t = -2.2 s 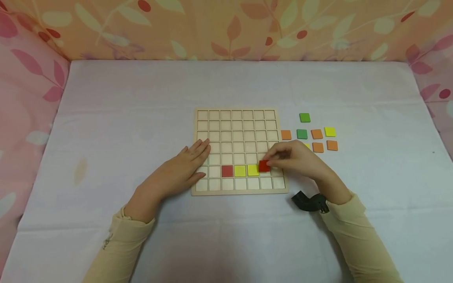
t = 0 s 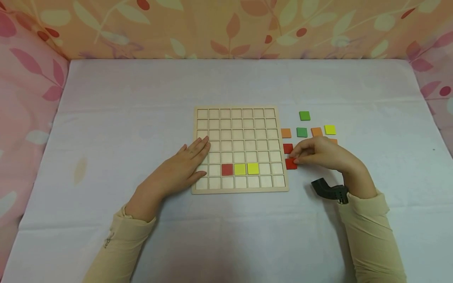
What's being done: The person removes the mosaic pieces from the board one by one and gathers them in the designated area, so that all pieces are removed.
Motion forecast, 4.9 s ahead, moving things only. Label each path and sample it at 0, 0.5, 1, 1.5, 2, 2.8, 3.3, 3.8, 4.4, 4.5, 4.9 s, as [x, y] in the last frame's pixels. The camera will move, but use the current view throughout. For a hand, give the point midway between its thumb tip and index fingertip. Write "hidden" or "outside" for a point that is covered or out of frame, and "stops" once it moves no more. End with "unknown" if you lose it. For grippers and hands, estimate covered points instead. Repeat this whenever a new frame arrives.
right hand: [293, 162] [294, 162] [295, 160] [293, 157] [286, 158] [265, 161] [251, 164] [237, 165] [229, 166] [228, 167] [227, 168]

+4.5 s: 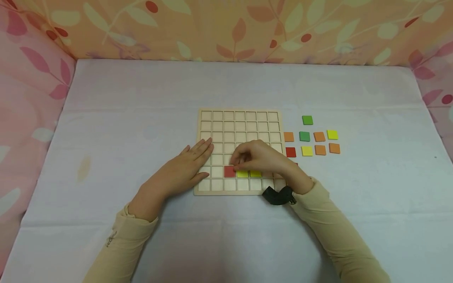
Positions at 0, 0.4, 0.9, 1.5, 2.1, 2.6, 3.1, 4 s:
red square tile: [229, 171] [230, 171] [230, 172] [230, 172] [231, 168] [233, 164] [236, 165] [251, 168]
right hand: [232, 168] [230, 170] [229, 171] [229, 170] [230, 166] [233, 162] [237, 163] [250, 165]

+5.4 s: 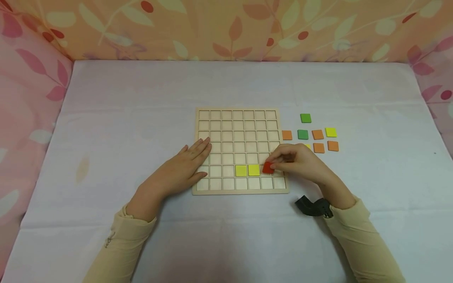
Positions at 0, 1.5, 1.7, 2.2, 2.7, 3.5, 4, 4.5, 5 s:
red square tile: [268, 167] [283, 165] [287, 165] [292, 164] [297, 165] [306, 164] stops
right hand: [269, 166] [284, 163] [288, 163] [294, 163] [299, 162] [307, 163] [309, 163] [309, 161] [305, 161]

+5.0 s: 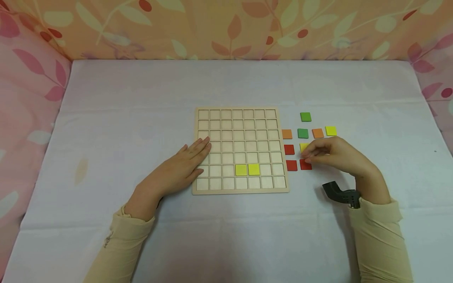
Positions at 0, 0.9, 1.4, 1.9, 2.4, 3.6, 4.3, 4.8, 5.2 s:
right hand: [305, 160] [276, 163] [260, 165] [249, 166] [243, 168] [240, 170] [242, 169] [244, 166] [245, 165]

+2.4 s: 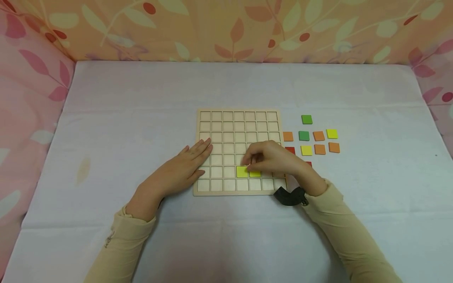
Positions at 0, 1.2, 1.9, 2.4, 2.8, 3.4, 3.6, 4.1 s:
yellow square tile: [242, 171] [242, 172] [243, 171] [244, 169] [245, 167] [253, 167] [255, 167] [259, 167]
right hand: [244, 169] [241, 171] [243, 170] [245, 167] [246, 166] [253, 165] [255, 165] [260, 166]

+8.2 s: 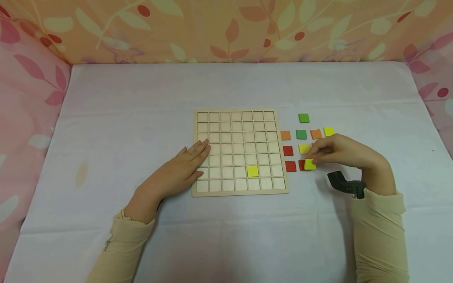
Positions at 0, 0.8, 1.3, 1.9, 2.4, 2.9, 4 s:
yellow square tile: [310, 164] [320, 163] stops
right hand: [310, 162] [321, 160] [322, 159] [319, 156] [305, 158] [291, 160] [261, 169]

